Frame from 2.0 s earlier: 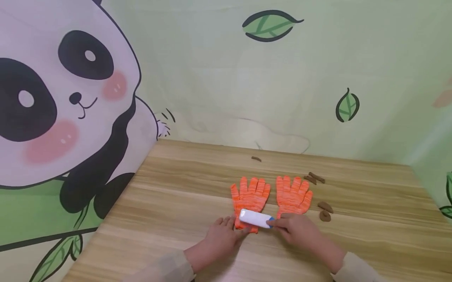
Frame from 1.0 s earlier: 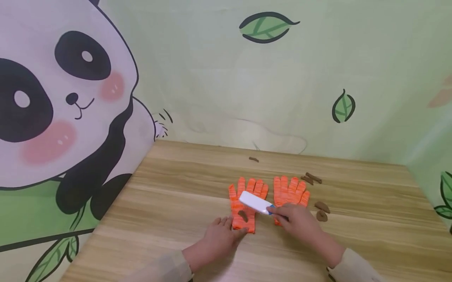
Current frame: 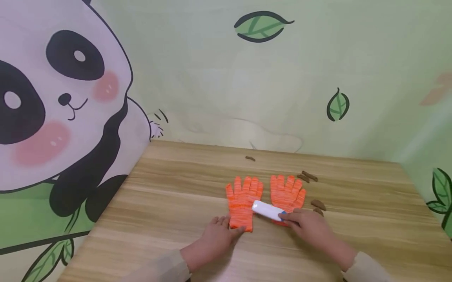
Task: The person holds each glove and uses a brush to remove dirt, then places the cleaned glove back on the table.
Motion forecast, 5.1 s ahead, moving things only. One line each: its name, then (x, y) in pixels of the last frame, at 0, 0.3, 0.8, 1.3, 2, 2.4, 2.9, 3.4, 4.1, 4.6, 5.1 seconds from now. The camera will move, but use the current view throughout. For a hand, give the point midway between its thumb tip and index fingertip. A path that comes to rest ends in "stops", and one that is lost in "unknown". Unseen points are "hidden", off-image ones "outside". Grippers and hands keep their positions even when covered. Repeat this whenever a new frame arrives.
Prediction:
white brush with blue handle: (275, 214) (287, 199) (290, 208) (287, 207) (294, 200) (293, 200) (289, 201) (284, 201) (256, 193) (250, 188) hidden
orange knit glove: (243, 204) (243, 204) (242, 202) (242, 186) (244, 163) (234, 183) (239, 197) (240, 201) stops
flat brown dirt patch: hidden hidden hidden hidden (253, 158) (232, 182) (238, 193) (239, 195) (239, 195) (239, 195) hidden
flat brown dirt patch: hidden hidden hidden hidden (238, 159) (228, 187) (235, 206) (238, 213) stops
right hand: (274, 213) (286, 203) (289, 209) (287, 208) (293, 202) (292, 203) (288, 204) (283, 204) (257, 194) (252, 192) unknown

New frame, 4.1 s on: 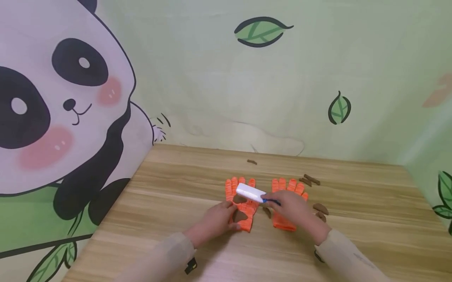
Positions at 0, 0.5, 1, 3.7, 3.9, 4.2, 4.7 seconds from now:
white brush with blue handle: (257, 196) (252, 192) hidden (262, 198) (270, 193) (276, 188) (252, 201)

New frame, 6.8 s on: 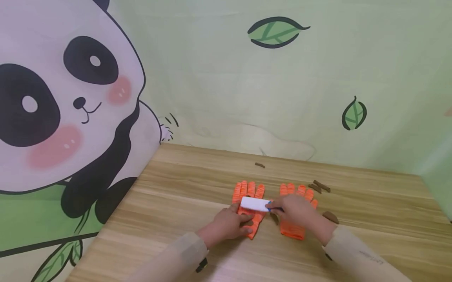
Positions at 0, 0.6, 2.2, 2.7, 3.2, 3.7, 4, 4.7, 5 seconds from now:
white brush with blue handle: hidden (267, 198) (262, 196) (270, 186) (264, 195) (262, 201) (266, 201) (259, 206) (274, 188)

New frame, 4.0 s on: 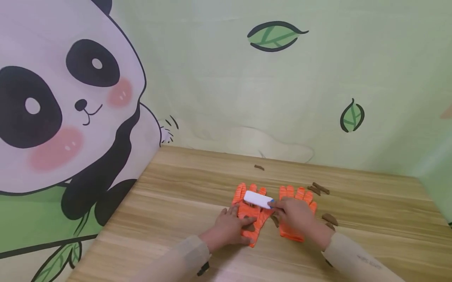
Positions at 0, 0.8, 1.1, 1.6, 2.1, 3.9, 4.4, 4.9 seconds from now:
white brush with blue handle: (266, 202) (259, 208) (273, 189) (266, 206) (257, 205) hidden (256, 208) (258, 213)
right hand: (265, 202) (261, 205) (269, 193) (269, 205) (262, 203) unknown

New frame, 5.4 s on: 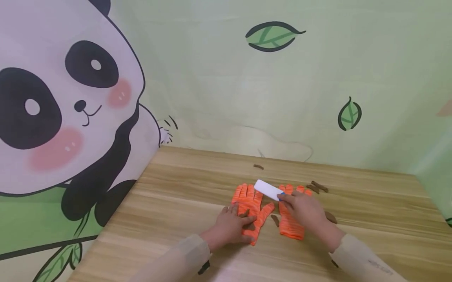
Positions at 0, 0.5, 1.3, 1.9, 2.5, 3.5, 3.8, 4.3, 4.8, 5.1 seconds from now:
white brush with blue handle: (275, 193) (273, 196) (264, 202) (271, 206) (263, 230) (269, 222) (261, 231) (263, 227) (262, 226) (278, 220)
flat brown dirt patch: (244, 214) (245, 198) (245, 173) (239, 168) stops
left hand: (251, 221) (242, 217) (239, 230) (244, 234) stops
right hand: (274, 196) (272, 198) (267, 200) (272, 207) (267, 227) (270, 222) (267, 225) (268, 224) (269, 223) (278, 220)

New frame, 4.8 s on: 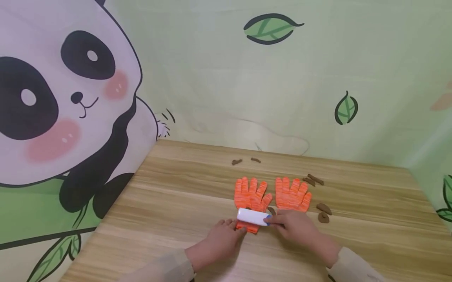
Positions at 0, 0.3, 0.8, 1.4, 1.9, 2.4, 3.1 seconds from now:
white brush with blue handle: (259, 219) (274, 213) (282, 218) (284, 218) (286, 198) (336, 202) (347, 206)
left hand: (239, 227) (239, 227) (240, 227) (239, 227) (241, 227) (242, 223) (233, 213)
right hand: (266, 216) (275, 212) (282, 216) (283, 216) (287, 201) (328, 208) (340, 207)

